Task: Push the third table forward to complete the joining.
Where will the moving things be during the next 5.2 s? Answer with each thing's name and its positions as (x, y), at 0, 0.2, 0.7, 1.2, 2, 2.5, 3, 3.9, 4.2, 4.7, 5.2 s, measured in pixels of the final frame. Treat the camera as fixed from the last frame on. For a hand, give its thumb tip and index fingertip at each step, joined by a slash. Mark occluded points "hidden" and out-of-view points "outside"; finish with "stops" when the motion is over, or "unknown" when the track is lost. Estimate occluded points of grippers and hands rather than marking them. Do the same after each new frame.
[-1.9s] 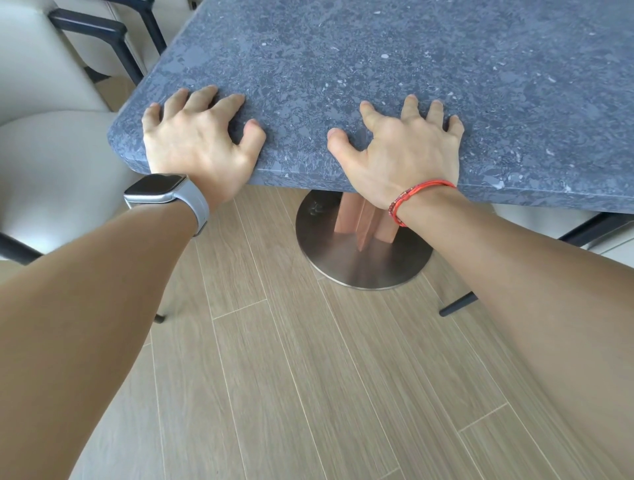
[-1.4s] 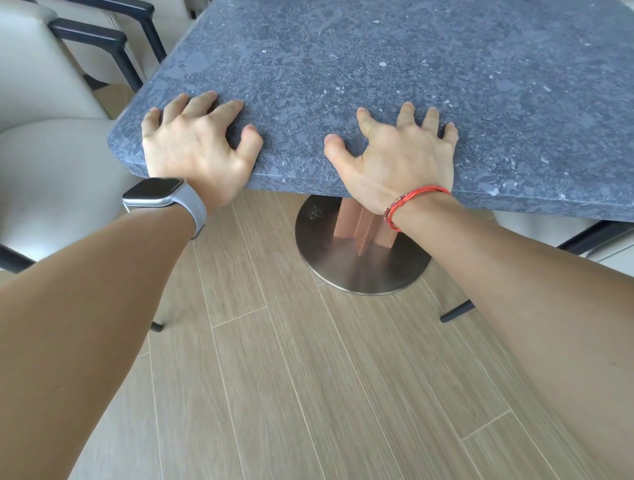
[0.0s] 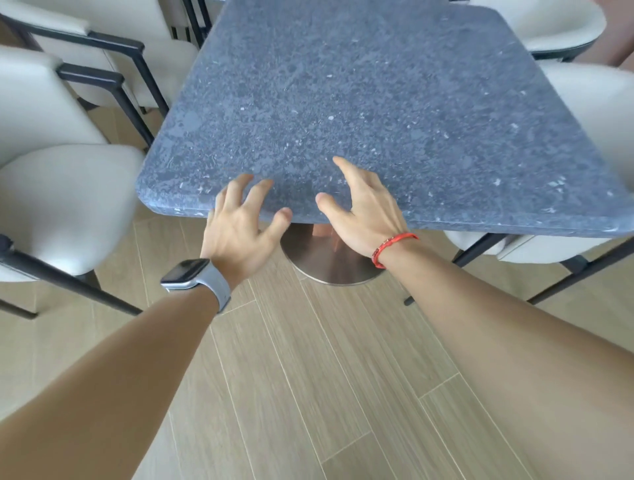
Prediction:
blue-grey stone-top pedestal table: (362, 84) (362, 84) (362, 84) (362, 84) (363, 112) (365, 110) (366, 103) (367, 110) stops
left hand: (286, 209)/(269, 183) (321, 209)/(302, 179) (493, 199)/(421, 163) (427, 195)/(394, 167) (406, 192)/(377, 167) (404, 192)/(377, 167) (402, 189)/(377, 167) stops
right hand: (320, 194)/(336, 157) (363, 197)/(374, 157) (577, 199)/(555, 165) (486, 200)/(492, 179) (451, 193)/(466, 170) (450, 192)/(464, 168) (454, 191)/(463, 169) stops

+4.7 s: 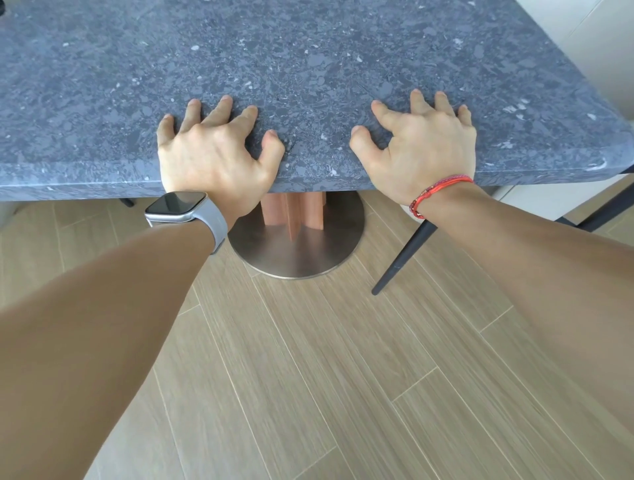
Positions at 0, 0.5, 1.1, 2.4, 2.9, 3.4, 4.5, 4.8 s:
blue-grey stone-top pedestal table: (275, 51) (273, 53) (275, 56) (279, 40) (276, 31) (286, 43) (275, 33) (274, 35)
left hand: (267, 131)/(248, 112) (264, 132)/(247, 110) (262, 132)/(246, 108) (266, 135)/(241, 133) (268, 134)/(243, 131) (267, 134)/(239, 134) (258, 141)/(231, 133) (174, 129)/(163, 133)
right hand: (358, 128)/(374, 106) (358, 127)/(372, 104) (359, 127)/(373, 103) (364, 129)/(377, 109) (375, 128)/(384, 119) (381, 128)/(392, 127) (386, 127)/(385, 120) (388, 125)/(388, 120)

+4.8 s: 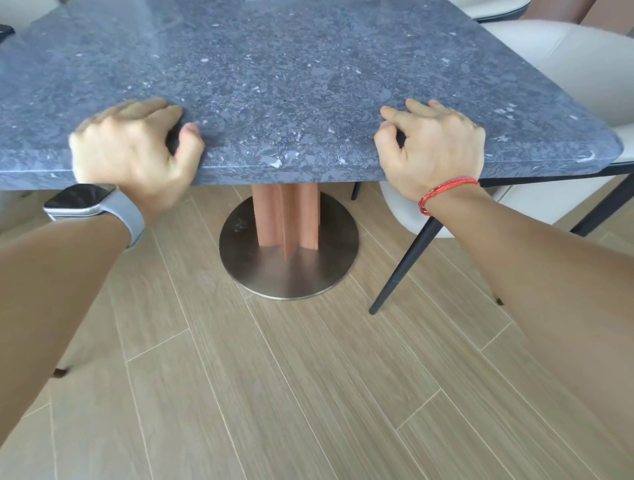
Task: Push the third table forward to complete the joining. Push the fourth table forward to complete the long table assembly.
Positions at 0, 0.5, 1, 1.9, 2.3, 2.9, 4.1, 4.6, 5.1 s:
blue-grey stone-top pedestal table: (277, 59) (280, 70) outside stops
left hand: (189, 121)/(176, 128) (182, 125)/(177, 120) (193, 38)/(208, 65) unknown
right hand: (394, 119)/(391, 120) (396, 121)/(398, 126) (379, 78)/(392, 57) unknown

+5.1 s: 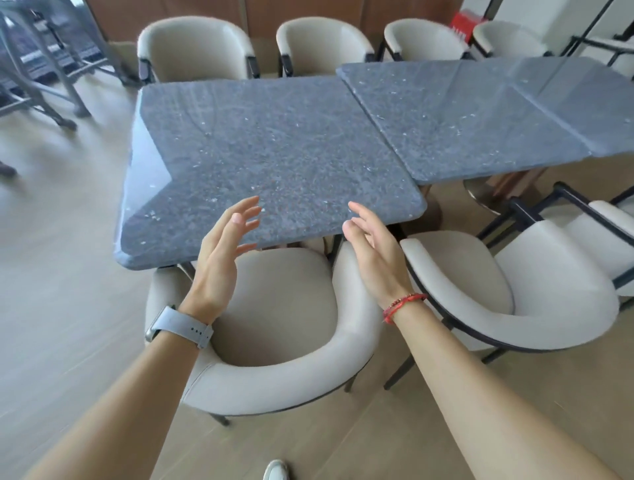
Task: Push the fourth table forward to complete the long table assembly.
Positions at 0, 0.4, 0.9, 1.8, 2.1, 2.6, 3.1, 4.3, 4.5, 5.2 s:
blue-grey stone-top pedestal table: (263, 148) (263, 148) (263, 148) (267, 176) (266, 177) (275, 181) (280, 181) stops
left hand: (238, 211)/(258, 197) (246, 210)/(256, 200) (264, 222)/(257, 216) (269, 226)/(253, 212) stops
right hand: (343, 223)/(342, 202) (322, 211)/(319, 198) (296, 219)/(298, 211) (300, 218)/(309, 202) stops

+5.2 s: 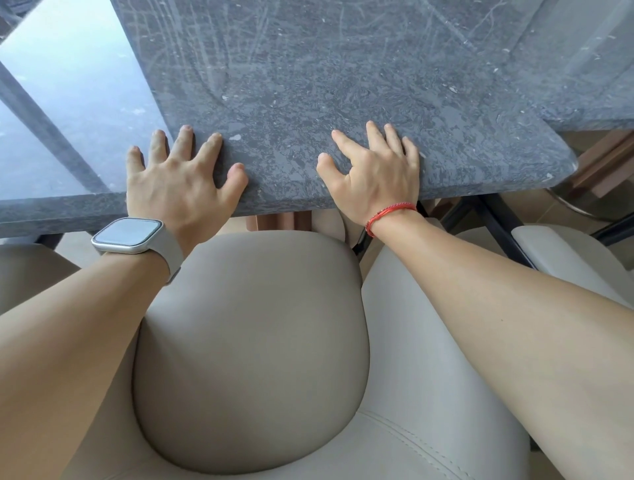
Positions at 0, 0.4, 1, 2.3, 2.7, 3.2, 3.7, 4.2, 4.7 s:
blue-grey stone-top pedestal table: (277, 69) (274, 71) (274, 76) (274, 70) (278, 72) (281, 73) (285, 72) (274, 63) (275, 46)
left hand: (237, 164)/(215, 140) (241, 167)/(212, 141) (232, 162)/(205, 154) (231, 144)/(205, 149) (232, 144)/(208, 143) (228, 142)/(203, 153) (228, 131)/(205, 150) (229, 116)/(205, 136) (231, 128)/(210, 135)
right hand: (325, 157)/(336, 133) (325, 156)/(336, 132) (329, 157)/(335, 138) (325, 142)/(330, 124) (323, 141)/(329, 124) (323, 141)/(328, 124) (324, 136)/(330, 121) (317, 125)/(322, 108) (321, 129)/(326, 110)

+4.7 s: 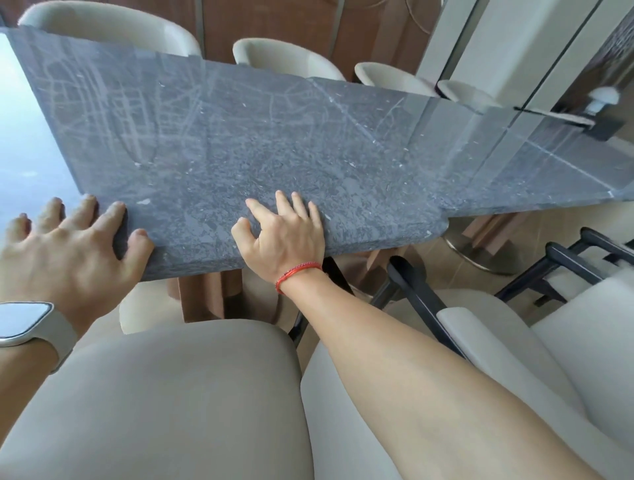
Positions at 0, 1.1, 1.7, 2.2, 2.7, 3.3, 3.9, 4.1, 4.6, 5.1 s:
blue-grey stone-top pedestal table: (193, 144) (205, 143) (200, 143) (180, 136) (164, 139) (182, 144) (187, 145) (187, 147) (184, 142) (187, 136)
left hand: (138, 225)/(111, 229) (216, 221)/(194, 210) (216, 219)/(195, 207) (219, 220)/(197, 213) (140, 228)/(124, 210) (135, 215)/(119, 211) (133, 205)/(114, 212) (133, 200)/(115, 206) (135, 198)/(116, 202) (138, 193)/(121, 197)
right hand: (246, 221)/(251, 201) (246, 219)/(253, 200) (248, 220)/(253, 199) (252, 219)/(257, 199) (248, 217)/(253, 200) (249, 213)/(252, 197) (242, 204)/(247, 190) (242, 201)/(246, 189) (242, 198)/(246, 190) (242, 194)/(246, 186)

